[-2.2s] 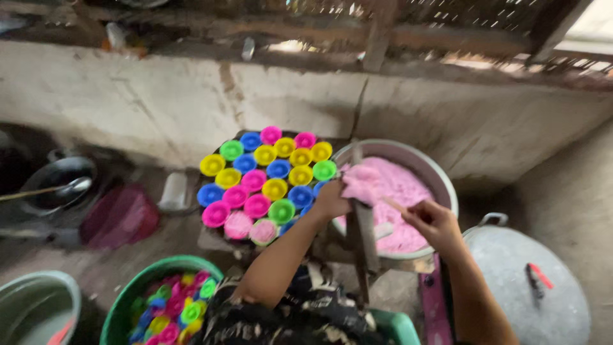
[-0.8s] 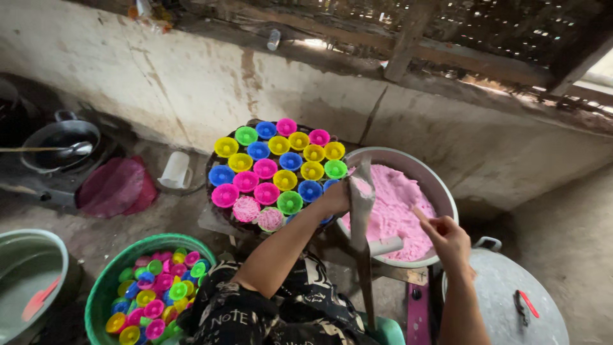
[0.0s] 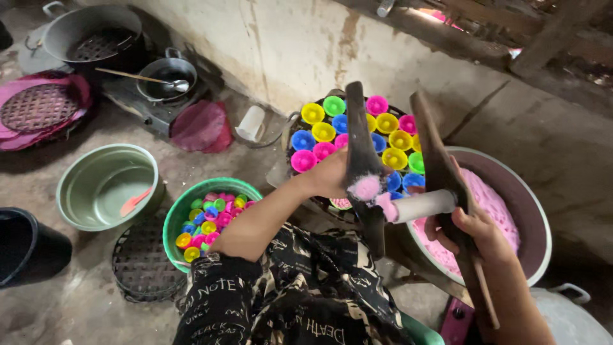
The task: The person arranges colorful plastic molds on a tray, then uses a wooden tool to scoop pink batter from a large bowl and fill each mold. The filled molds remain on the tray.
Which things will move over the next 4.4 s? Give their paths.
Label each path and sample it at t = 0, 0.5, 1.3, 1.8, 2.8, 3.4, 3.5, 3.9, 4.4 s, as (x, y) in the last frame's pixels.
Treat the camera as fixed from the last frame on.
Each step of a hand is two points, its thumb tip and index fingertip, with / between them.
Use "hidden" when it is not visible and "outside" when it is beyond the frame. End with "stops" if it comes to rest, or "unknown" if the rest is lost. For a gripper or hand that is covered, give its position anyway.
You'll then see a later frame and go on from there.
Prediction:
wooden press handle with metal cylinder: (365, 177) (380, 185) (390, 195) (410, 201) (395, 209) (382, 203) (375, 193) (404, 183) (385, 183)
wooden press handle with white plunger: (448, 199) (444, 195) (440, 187) (442, 188) (419, 199) (403, 197) (397, 189) (431, 174) (405, 176)
left hand: (370, 196)/(390, 172) (364, 200)/(365, 189) (349, 143)/(382, 91) (343, 104)/(378, 101) (328, 121)/(351, 123) (317, 117)/(340, 123) (317, 108)/(337, 116) (338, 73)/(377, 71) (324, 97)/(351, 96)
right hand: (463, 214)/(440, 175) (414, 234)/(463, 186) (484, 238)/(428, 228) (488, 213)/(450, 228) (457, 228)/(449, 249) (439, 231)/(432, 240) (434, 225)/(426, 227) (471, 212)/(449, 227) (443, 202)/(433, 218)

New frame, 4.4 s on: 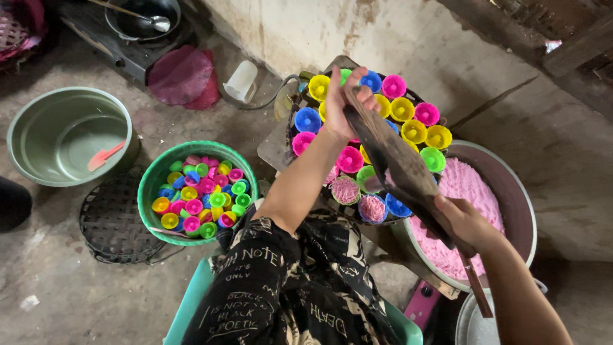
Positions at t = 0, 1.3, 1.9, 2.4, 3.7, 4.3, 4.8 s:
wooden press handle with metal cylinder: (385, 172) (380, 159) (420, 162) (447, 195) (397, 185) (223, 190) (303, 184)
wooden press handle with white plunger: (407, 168) (391, 161) (435, 158) (488, 183) (526, 240) (347, 173) (402, 213)
long wooden spatula: (474, 281) (474, 281) (474, 281) (474, 281) (474, 281) (457, 256) (483, 271)
left hand: (334, 69)/(364, 73) (324, 57)/(355, 72) (369, 66)/(411, 84) (436, 181)/(437, 175) (405, 203)/(423, 162) (258, 185)/(248, 154) (343, 196)/(337, 167)
right hand: (440, 198)/(426, 211) (418, 199)/(414, 199) (452, 207)/(440, 208) (485, 158)/(517, 149) (611, 311)/outside (439, 244)/(455, 246) (471, 268)/(467, 266)

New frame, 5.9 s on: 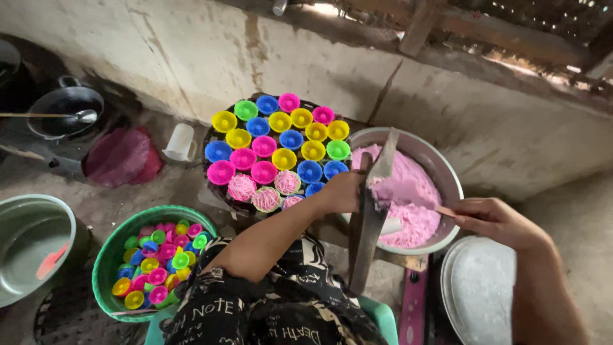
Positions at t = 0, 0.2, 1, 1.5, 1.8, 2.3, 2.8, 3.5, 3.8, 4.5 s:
wooden press handle with metal cylinder: (376, 196) (381, 200) (382, 197) (368, 182) (382, 196) (361, 173) (357, 181) (374, 179) (327, 154) (269, 167)
wooden press handle with white plunger: (358, 225) (349, 230) (354, 229) (358, 226) (356, 231) (358, 222) (361, 226) (366, 224) (346, 207) (349, 162)
long wooden spatula: (445, 211) (463, 187) (464, 183) (476, 195) (464, 186) (465, 186) (426, 206) (416, 198) (446, 216) hidden
left hand: (369, 202)/(369, 186) (369, 203)/(371, 188) (366, 195)/(367, 185) (358, 184)/(355, 174) (367, 200)/(367, 187) (353, 179)/(351, 170) (353, 178)/(352, 172) (363, 183)/(361, 175) (335, 156)/(342, 150) (277, 184)/(289, 157)
right hand: (457, 223)/(444, 213) (474, 195)/(473, 178) (443, 186)/(452, 182) (477, 194)/(490, 188) (447, 186)/(456, 183) (468, 195)/(479, 186) (430, 213)/(434, 206) (414, 203)/(423, 198) (437, 214)/(445, 211) (348, 184)/(347, 137)

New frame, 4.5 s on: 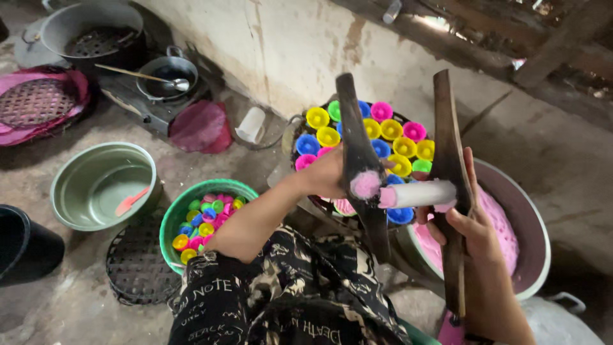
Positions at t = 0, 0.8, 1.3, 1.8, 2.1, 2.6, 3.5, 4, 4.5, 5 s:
wooden press handle with metal cylinder: (363, 175) (358, 170) (366, 179) (379, 167) (371, 169) (377, 172) (361, 156) (365, 153) (351, 152) (352, 147)
wooden press handle with white plunger: (452, 192) (389, 168) (426, 168) (410, 157) (396, 158) (399, 161) (378, 157) (389, 148) (368, 144) (363, 140)
left hand: (366, 193)/(387, 171) (357, 183)/(367, 163) (328, 115)/(361, 43) (313, 82)/(343, 81) (304, 85)/(330, 85) (311, 89)/(334, 93) (296, 78)/(337, 79) (299, 52)/(353, 41) (282, 80)/(316, 68) (285, 79)/(317, 73)
right hand: (450, 214)/(454, 165) (370, 208)/(395, 156) (462, 210)/(393, 211) (440, 177)/(418, 187) (427, 181)/(417, 194) (425, 185)/(418, 190) (402, 189)/(395, 182) (417, 176)/(395, 194) (397, 158)/(394, 183) (390, 155)/(391, 174)

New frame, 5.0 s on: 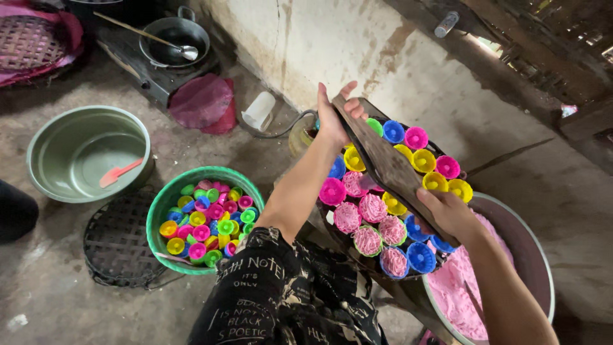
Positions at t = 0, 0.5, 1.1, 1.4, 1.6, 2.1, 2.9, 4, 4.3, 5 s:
wooden press handle with metal cylinder: (379, 172) (380, 169) (367, 170) (398, 164) (427, 191) (470, 294) (387, 248) (432, 280) (455, 263) (470, 270)
wooden press handle with white plunger: (393, 168) (389, 166) (370, 165) (414, 164) (445, 177) (556, 321) (478, 289) (448, 298) (436, 281) (436, 288)
long wooden spatula: (474, 302) (474, 302) (474, 302) (474, 302) (474, 302) (474, 302) (483, 338) (465, 330) (558, 338) outside
left hand: (319, 82)/(355, 82) (311, 78)/(348, 81) (307, 69)/(342, 74) (380, 134)/(398, 116) (415, 184)/(417, 175) (430, 282)/(432, 274) (425, 257)/(433, 237) (435, 290)/(443, 271) (446, 259)/(452, 250) (463, 268)/(462, 255)
right hand: (420, 190)/(415, 208) (412, 189)/(410, 203) (392, 194)/(390, 205) (424, 209)/(410, 205) (446, 209)/(450, 218) (533, 317)/(550, 316) (461, 307)/(472, 300) (463, 331)/(455, 328) outside/(544, 337) (594, 313)/(603, 317)

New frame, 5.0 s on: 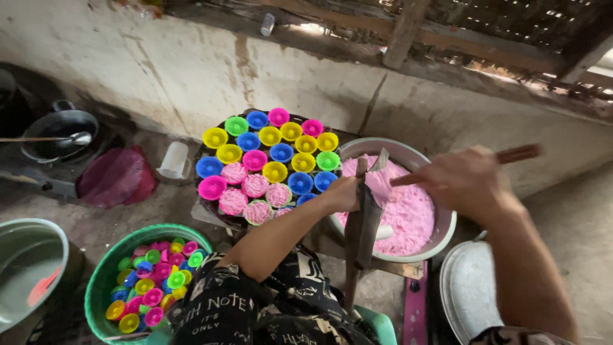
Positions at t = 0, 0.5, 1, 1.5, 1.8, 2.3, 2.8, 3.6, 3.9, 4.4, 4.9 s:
wooden press handle with metal cylinder: (372, 201) (375, 201) (374, 200) (373, 200) (376, 194) (376, 194) (370, 187) (266, 156) (238, 177) (252, 181) (209, 187)
wooden press handle with white plunger: (354, 230) (356, 230) (356, 227) (355, 232) (371, 218) (367, 219) (360, 219) (324, 192) (314, 157) (277, 166) (277, 151)
long wooden spatula: (450, 171) (454, 173) (483, 171) (435, 191) (432, 185) (424, 210) (411, 211) (403, 252) hidden hidden hidden
left hand: (364, 202)/(362, 193) (366, 202)/(362, 192) (365, 195)/(361, 189) (366, 204)/(362, 194) (369, 190)/(366, 178) (362, 188)/(361, 175) (356, 185)/(356, 177) (283, 170)/(280, 130) (249, 192)/(254, 163) (255, 195)/(257, 168) (133, 151)/(152, 57)
right hand: (420, 177)/(427, 177) (423, 183)/(436, 177) (459, 171)/(477, 167) (397, 196)/(412, 198) (435, 188)/(437, 190) (412, 205)/(423, 203) (399, 202)/(410, 201) (356, 182)/(317, 193) (302, 185)/(324, 123) (277, 207)/(273, 153) (309, 184)/(270, 208)

